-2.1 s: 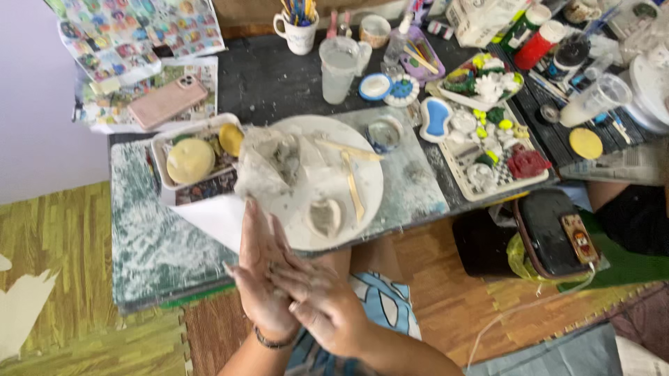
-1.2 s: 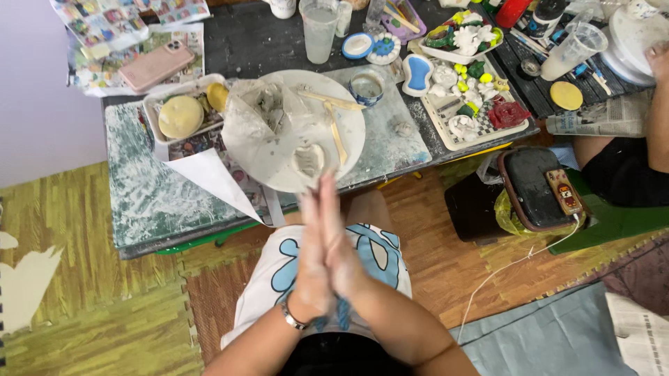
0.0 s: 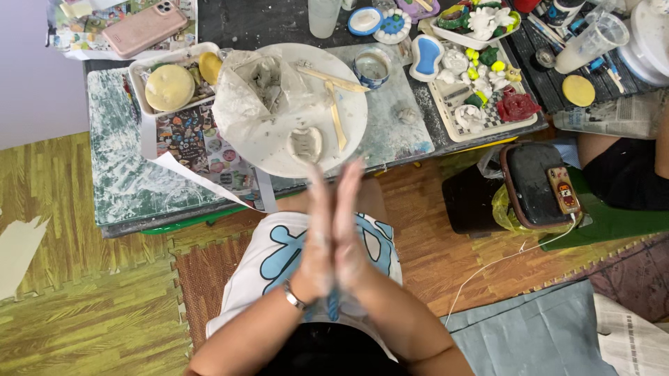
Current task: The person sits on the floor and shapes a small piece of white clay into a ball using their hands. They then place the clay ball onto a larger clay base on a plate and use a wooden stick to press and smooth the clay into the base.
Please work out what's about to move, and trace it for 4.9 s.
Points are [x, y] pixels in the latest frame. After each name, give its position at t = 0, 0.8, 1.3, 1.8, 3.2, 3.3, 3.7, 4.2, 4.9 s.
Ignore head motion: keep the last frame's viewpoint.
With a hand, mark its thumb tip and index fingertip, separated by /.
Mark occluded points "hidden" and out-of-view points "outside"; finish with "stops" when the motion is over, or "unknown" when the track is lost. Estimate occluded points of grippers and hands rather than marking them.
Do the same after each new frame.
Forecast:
left hand: [328, 246]/[314, 171] [364, 276]/[356, 199] [368, 284]/[364, 203] [388, 275]/[394, 231] [325, 238]/[340, 236] [289, 212]/[316, 207] [247, 234]/[274, 172] [234, 254]/[226, 174] [283, 281]/[240, 190]
right hand: [353, 246]/[361, 165] [411, 249]/[424, 173] [425, 267]/[445, 187] [460, 222]/[476, 171] [340, 244]/[325, 224] [341, 240]/[343, 224] [307, 272]/[292, 238] [322, 285]/[297, 237] [340, 287]/[305, 233]

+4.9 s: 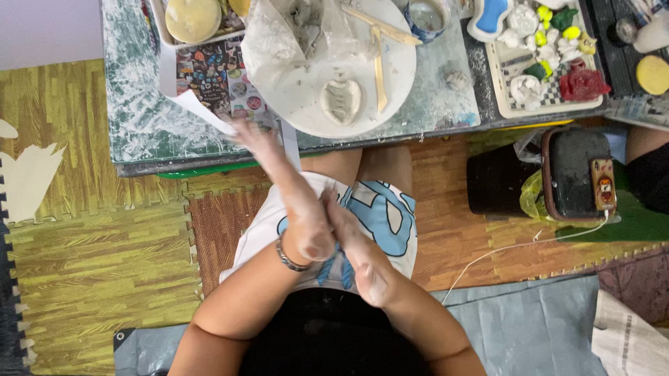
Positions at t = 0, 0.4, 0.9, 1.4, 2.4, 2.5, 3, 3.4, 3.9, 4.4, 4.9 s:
left hand: [305, 250]/[267, 140] [340, 242]/[332, 146] [374, 239]/[363, 142] [420, 298]/[426, 190] [369, 211]/[359, 120] [363, 230]/[357, 129] [401, 280]/[387, 180] [388, 235]/[389, 155] [395, 213]/[412, 189] [331, 171]/[353, 172] [355, 194]/[354, 151]
right hand: [366, 266]/[332, 198] [380, 263]/[373, 155] [399, 283]/[431, 169] [480, 267]/[520, 168] [404, 251]/[439, 139] [405, 251]/[431, 136] [452, 223]/[488, 133] [417, 234]/[470, 140] [475, 190]/[481, 126] [371, 214]/[389, 170] [349, 224]/[364, 184]

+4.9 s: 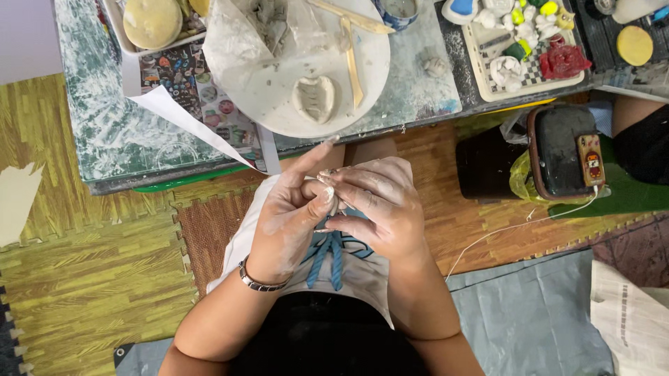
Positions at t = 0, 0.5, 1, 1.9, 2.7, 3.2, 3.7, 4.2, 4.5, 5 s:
small piece of grey-white clay: [333, 205] [340, 210] [343, 215] hidden [316, 196] hidden hidden hidden hidden hidden
left hand: [327, 196]/[324, 149] [335, 204]/[323, 147] [340, 206]/[324, 152] [344, 218]/[322, 146] [257, 169]/[295, 147] [204, 228]/[236, 137] [175, 225]/[185, 142] [230, 278]/[216, 156] [236, 279]/[199, 164] [366, 302]/[362, 197]
right hand: [324, 227]/[335, 185] [327, 228]/[343, 190] [331, 233]/[344, 195] [330, 233]/[338, 198] [320, 221]/[321, 208] [303, 281]/[283, 228] [297, 298]/[270, 244] [319, 300]/[278, 229] [324, 308]/[287, 224] [420, 259]/[426, 146]

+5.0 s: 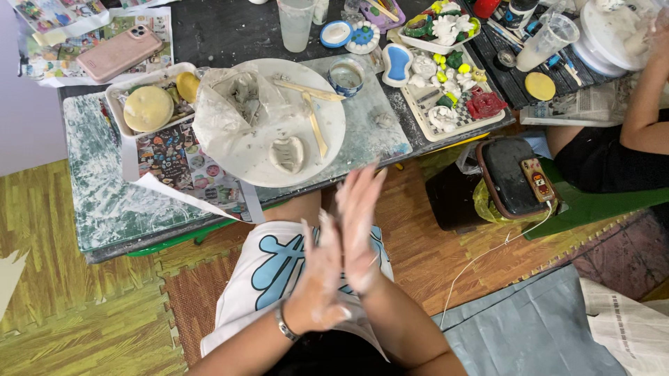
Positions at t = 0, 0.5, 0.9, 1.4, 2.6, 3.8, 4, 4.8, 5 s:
left hand: [346, 310]/[331, 222] [350, 326]/[342, 235] [330, 313]/[330, 230] [332, 252]/[326, 210] [303, 252]/[314, 265] [311, 250]/[325, 255] stops
right hand: [376, 255]/[373, 173] [381, 265]/[399, 173] [369, 267]/[383, 186] [370, 254]/[356, 189] [306, 276]/[300, 237] [310, 274]/[304, 236] [313, 281]/[304, 233] [309, 276]/[309, 238] [311, 272]/[309, 237]

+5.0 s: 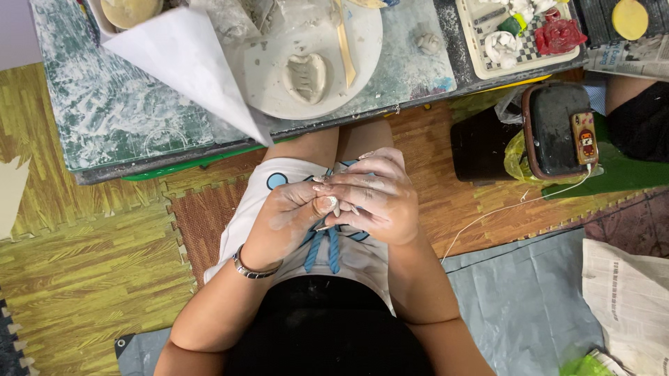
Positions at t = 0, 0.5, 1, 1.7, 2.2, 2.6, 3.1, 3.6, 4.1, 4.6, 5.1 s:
small piece of grey-white clay: [337, 209] [337, 207] [340, 204] [346, 203] [349, 203] [340, 205] [337, 205] [321, 199] hidden hidden hidden
left hand: [329, 200]/[340, 210] [328, 200]/[340, 205] [336, 211]/[335, 207] [333, 201]/[342, 202] [334, 202]/[346, 205] [332, 200]/[341, 204] [328, 198]/[338, 197] [316, 197]/[322, 189] [211, 193]/[210, 119] [270, 228]/[194, 173] [309, 221]/[286, 143]
right hand: [327, 226]/[329, 187] [331, 233]/[329, 178] [329, 215]/[326, 184] [328, 223]/[330, 182] [331, 227]/[334, 174] [328, 223]/[332, 181] [330, 234]/[330, 176] [328, 215]/[327, 192] [316, 261]/[281, 209] [331, 259]/[288, 202] [348, 254]/[317, 160]

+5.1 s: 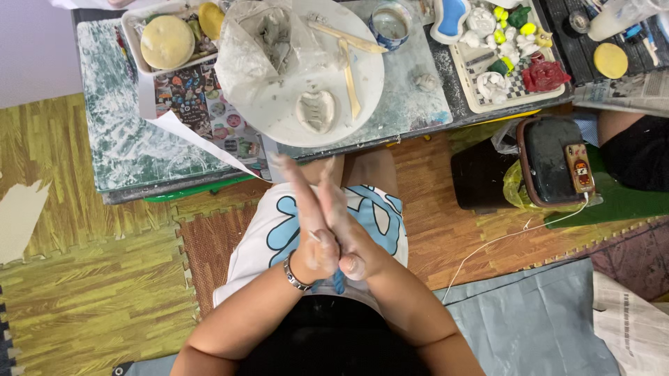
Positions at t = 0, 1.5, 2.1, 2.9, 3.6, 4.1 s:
small piece of grey-white clay: hidden [316, 200] [331, 208] [326, 205] [320, 196] [316, 189]
left hand: [316, 233]/[296, 162] [307, 202]/[331, 189] [327, 215]/[344, 196] [322, 212]/[331, 206] [296, 202]/[305, 199] [306, 197]/[322, 179]
right hand: [352, 263]/[324, 178] [329, 214]/[332, 199] [345, 210]/[332, 209] [334, 206]/[325, 206] [330, 70]/[329, 60] [342, 204]/[354, 174]

